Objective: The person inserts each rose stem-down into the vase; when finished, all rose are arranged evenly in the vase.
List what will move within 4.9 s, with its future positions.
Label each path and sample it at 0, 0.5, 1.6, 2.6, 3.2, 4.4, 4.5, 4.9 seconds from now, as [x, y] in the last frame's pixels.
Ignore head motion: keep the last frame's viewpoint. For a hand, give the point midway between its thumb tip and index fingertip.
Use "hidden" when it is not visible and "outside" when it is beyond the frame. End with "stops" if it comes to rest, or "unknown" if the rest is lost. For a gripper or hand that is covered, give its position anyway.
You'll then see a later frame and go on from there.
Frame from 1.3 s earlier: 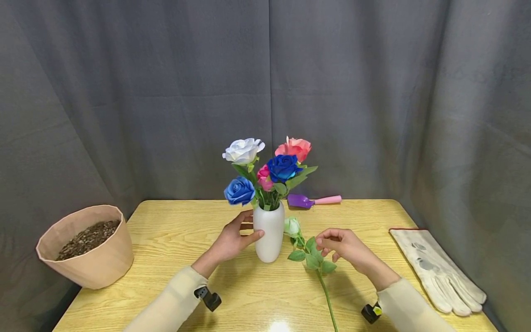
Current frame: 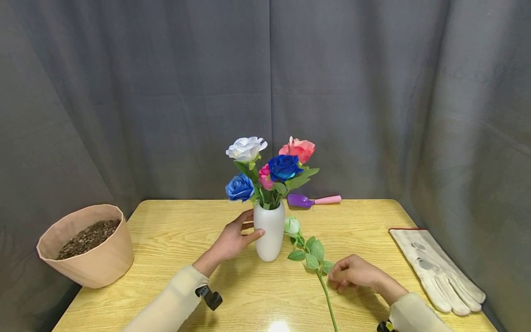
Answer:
pale green rose with leafy stem: [312, 255] [312, 255] [312, 255] [321, 244] [323, 234] [355, 188] [357, 185] [360, 180]
right hand: [327, 271] [326, 275] [322, 276] [324, 262] [325, 247] [334, 201] [333, 198] [333, 190]

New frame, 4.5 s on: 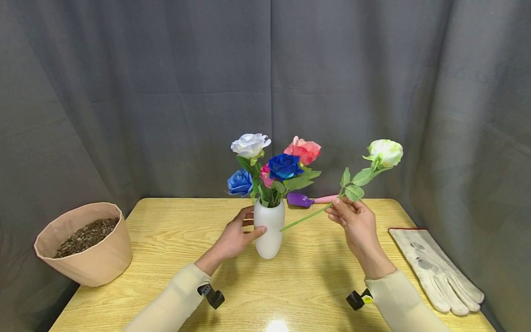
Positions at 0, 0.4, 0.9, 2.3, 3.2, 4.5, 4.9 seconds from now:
pale green rose with leafy stem: [357, 184] [360, 180] [366, 176] [334, 172] [330, 170] [317, 170] [320, 173]
right hand: [332, 198] [333, 190] [335, 184] [292, 193] stops

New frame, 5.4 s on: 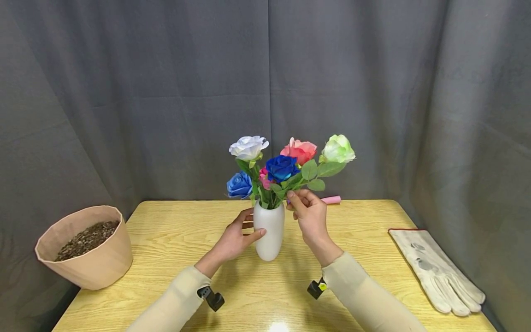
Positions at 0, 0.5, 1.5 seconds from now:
pale green rose with leafy stem: [315, 172] [308, 175] [306, 178]

